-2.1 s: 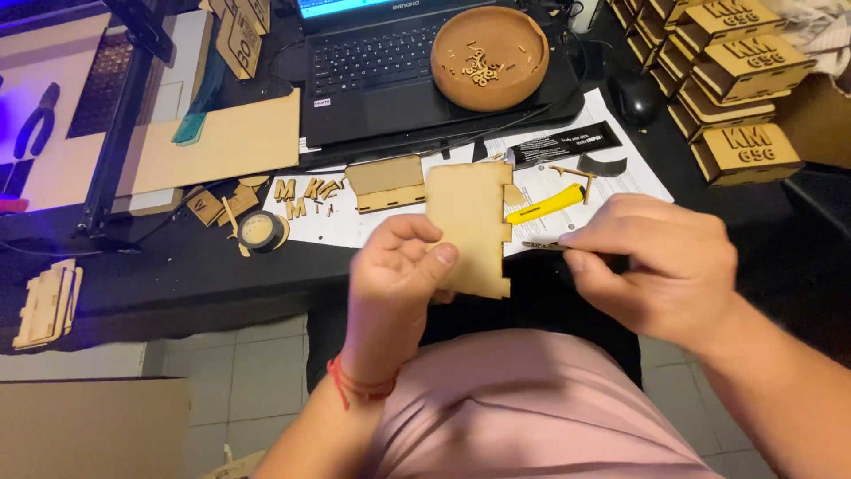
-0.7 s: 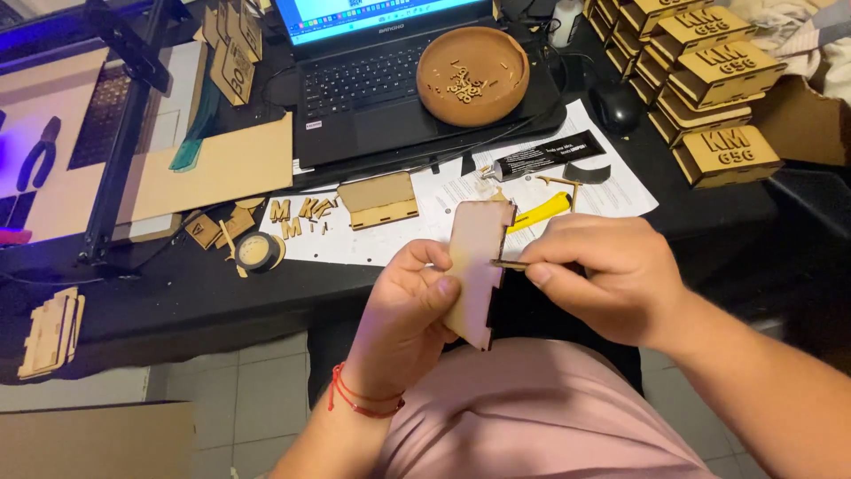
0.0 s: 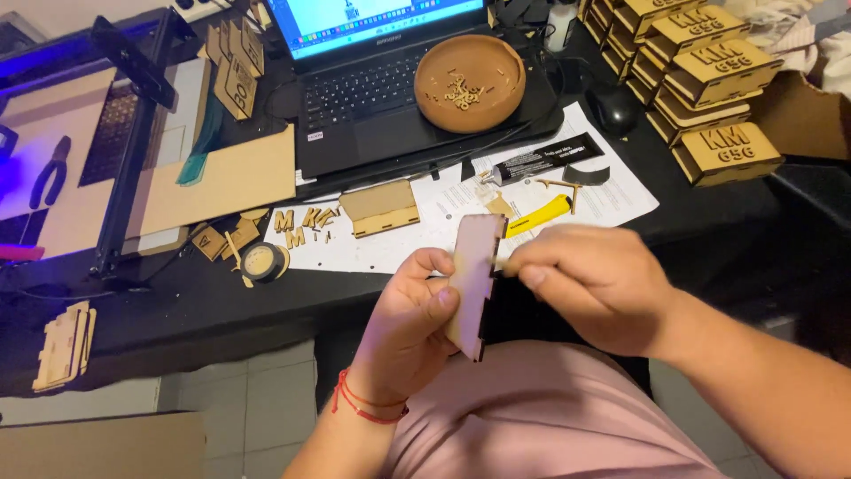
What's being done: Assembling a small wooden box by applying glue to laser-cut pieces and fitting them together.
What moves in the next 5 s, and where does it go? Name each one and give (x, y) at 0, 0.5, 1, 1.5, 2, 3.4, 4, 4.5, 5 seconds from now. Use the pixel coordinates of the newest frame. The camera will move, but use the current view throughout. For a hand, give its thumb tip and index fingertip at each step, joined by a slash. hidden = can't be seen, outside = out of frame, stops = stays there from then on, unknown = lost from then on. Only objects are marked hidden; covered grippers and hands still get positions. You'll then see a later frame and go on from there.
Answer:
notched wooden side panel: (475, 282) (438, 265) (337, 210) (327, 193) (355, 199) (371, 212) (388, 213) (381, 212) (377, 209)
thin glue applicator stick: (503, 266) (564, 203) (501, 193) (469, 187) stops
left hand: (453, 295)/(450, 273) (422, 278)/(407, 259) (303, 226)/(314, 207) (346, 217)/(333, 214) (333, 203)/(325, 173) (327, 201)/(331, 214) (334, 236)/(333, 243) (351, 214)/(351, 217) (351, 210)/(354, 198)
right hand: (528, 272)/(510, 271) (569, 204)/(578, 205) (516, 194)/(505, 189) (356, 242)/(344, 208) (401, 192)/(375, 182) (411, 199)/(403, 198) (414, 198)/(401, 198) (415, 198)/(396, 200) (408, 194)/(393, 196)

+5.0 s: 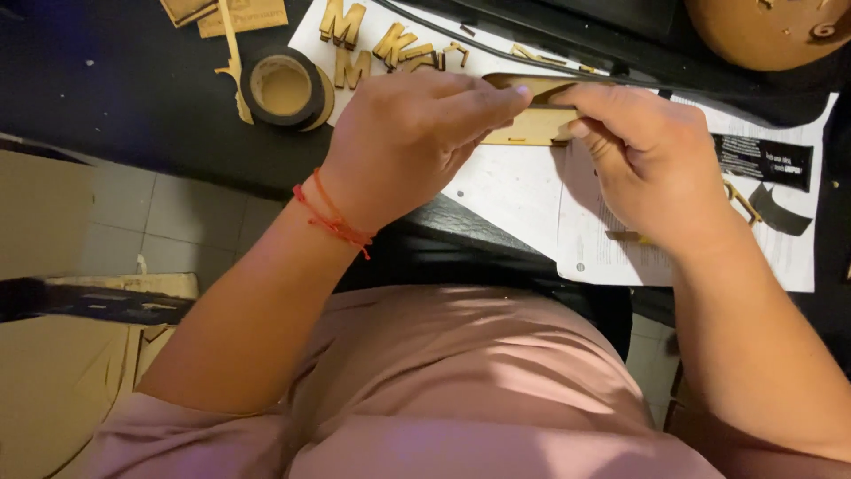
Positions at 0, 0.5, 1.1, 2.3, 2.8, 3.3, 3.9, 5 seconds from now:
notched wooden side panel: (529, 125) (530, 129) (534, 129) (535, 141) (505, 124) (601, 170) (661, 335) outside
wooden box base with upright wall: (537, 96) (539, 93) (544, 96) (545, 111) (517, 88) (713, 185) (724, 359) outside
left hand: (491, 105)/(523, 98) (495, 112)/(516, 106) (498, 121)/(523, 110) (476, 134)/(500, 113) (427, 103)/(463, 78) (523, 126)/(556, 75) (665, 360)/(810, 258) outside
right hand: (581, 123)/(557, 111) (578, 127)/(554, 116) (559, 132)/(553, 129) (679, 150)/(659, 154) (528, 216)/(519, 206) (607, 289)/(754, 23) (603, 369)/(814, 228) outside

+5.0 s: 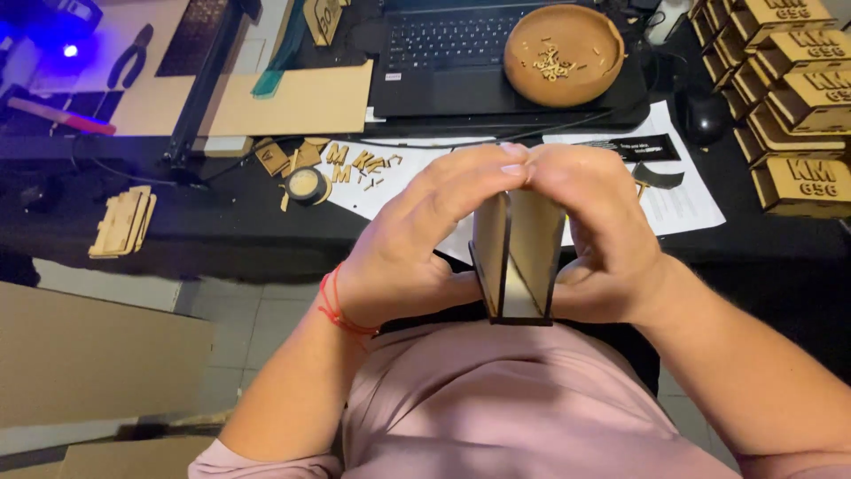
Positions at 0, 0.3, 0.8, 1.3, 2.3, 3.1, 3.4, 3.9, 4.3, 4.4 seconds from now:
notched wooden side panel: (491, 253) (501, 241) (500, 252) (495, 256) (424, 171) (520, 170) (505, 161) (506, 151) (454, 176) (423, 147)
wooden box base with upright wall: (527, 259) (540, 249) (538, 259) (531, 262) (437, 170) (542, 157) (525, 150) (523, 142) (468, 170) (429, 127)
assembled wooden box marked 50: (323, 20) (323, 20) (323, 20) (323, 20) (323, 20) (326, 14) (322, 20) (313, 20) (314, 6) (314, 6)
left hand: (521, 279)/(519, 175) (532, 253)/(531, 169) (535, 262)/(525, 178) (531, 270)/(518, 182) (405, 148)/(411, 130) (299, 10)/(299, 25) (307, 21)/(299, 32) (295, 25)/(285, 34) (387, 54)/(380, 94) (402, 92)/(390, 133)
right hand: (509, 279)/(533, 173) (505, 263)/(549, 176) (507, 262)/(543, 189) (499, 272)/(532, 194) (454, 204)/(467, 185) (548, 183)/(547, 146) (542, 169)/(531, 142) (540, 156)/(532, 137) (493, 198)/(470, 141) (464, 195)/(440, 123)

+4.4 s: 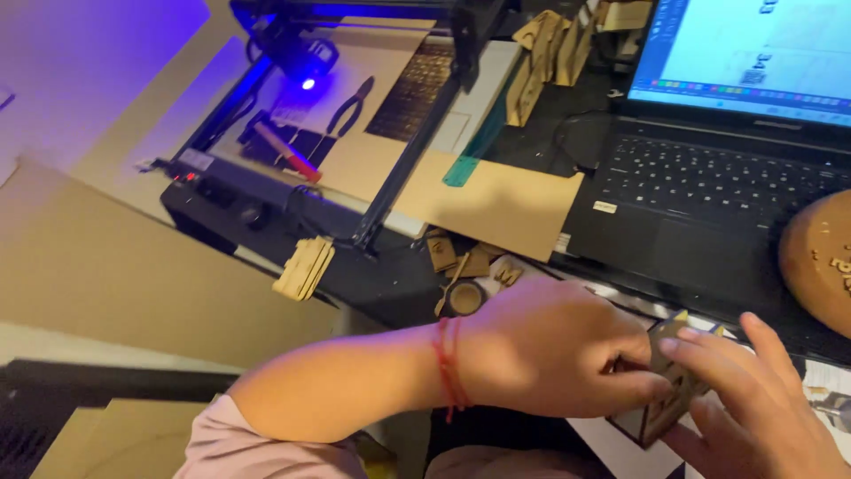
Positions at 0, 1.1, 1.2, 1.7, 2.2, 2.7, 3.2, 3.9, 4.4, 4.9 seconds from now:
wooden box base with upright wall: (672, 391) (540, 91) (542, 89) (578, 98) hidden hidden hidden hidden hidden hidden
black tape roll: (464, 298) (464, 298) (464, 298) (464, 298) (464, 298) (469, 302) (423, 289) (405, 281) stops
round wooden disc: (483, 309) (483, 309) (483, 309) (483, 309) (483, 309) (483, 309) (483, 309) (481, 338) (479, 337) (468, 307)
blank white paper sheet: (605, 439) (605, 439) (605, 439) (605, 439) (605, 439) (605, 439) (605, 439) (597, 361) (588, 348) (589, 346)
left hand: (665, 381)/(616, 391) (538, 108)/(528, 123) (542, 106)/(532, 120) (497, 179)/(485, 199) (504, 428)/(475, 429) (479, 324)/(474, 295) (429, 308)/(423, 284) (502, 365)/(491, 311) (495, 361)/(482, 309) (474, 329)/(480, 303)

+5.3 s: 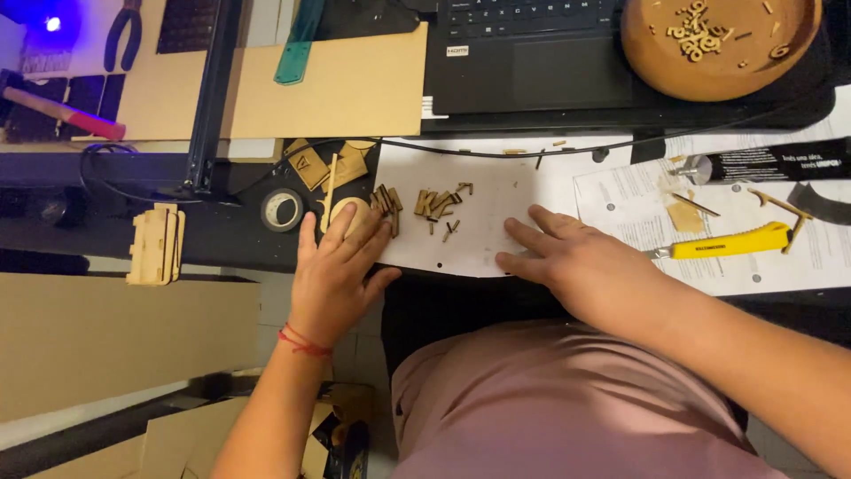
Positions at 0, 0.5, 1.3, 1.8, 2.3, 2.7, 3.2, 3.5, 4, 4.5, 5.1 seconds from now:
blank white paper sheet: (481, 206) (481, 209) (495, 218) stops
wooden letter M: (394, 224) (394, 224) (394, 224) hidden hidden hidden hidden hidden hidden hidden (465, 200)
wooden letter K: (427, 204) (427, 204) (427, 204) (429, 207) hidden hidden hidden hidden (441, 187) (427, 185) (427, 185)
small wooden offcut scraps: (457, 194) (457, 194) (457, 194) (457, 194) (457, 194) (457, 194) (453, 193) (455, 194) (487, 188) stops
left hand: (398, 269)/(390, 227) (389, 268)/(377, 241) (383, 210)/(394, 177) (412, 223)/(436, 187) (439, 200)/(451, 180) (427, 200)/(427, 180) (426, 193)/(432, 194) (442, 201)/(449, 182) (437, 202)/(434, 201) (427, 230)/(430, 239) (445, 236)/(435, 217)
right hand: (562, 270)/(498, 258) (541, 291)/(495, 245) (578, 344)/(542, 286) (653, 401)/(628, 355) (668, 403)/(645, 355) (668, 400)/(645, 353) (666, 394)/(639, 347) (664, 397)/(636, 349) (669, 400)/(646, 352) stops

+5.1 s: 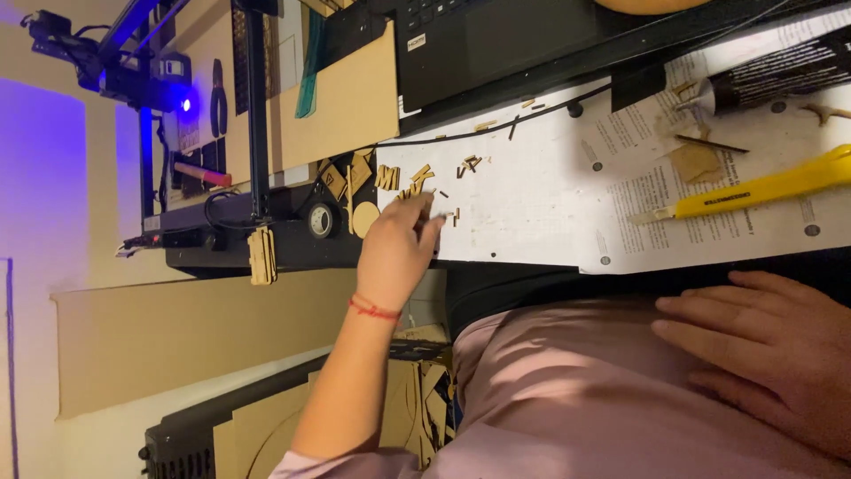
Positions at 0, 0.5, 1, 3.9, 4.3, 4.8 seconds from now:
wooden letter M: (408, 196) hidden hidden (405, 222) stops
small wooden offcut scraps: (468, 166) (468, 168) (482, 150) (490, 137) stops
left hand: (439, 220)/(432, 202) (438, 197)/(442, 181) (468, 165)/(474, 147) (781, 440)/(743, 386) (620, 253)/(623, 250) (593, 244)/(601, 246)
right hand: (694, 380)/(656, 326) (706, 382)/(670, 327) (705, 382)/(669, 326) outside/(752, 435) outside outside

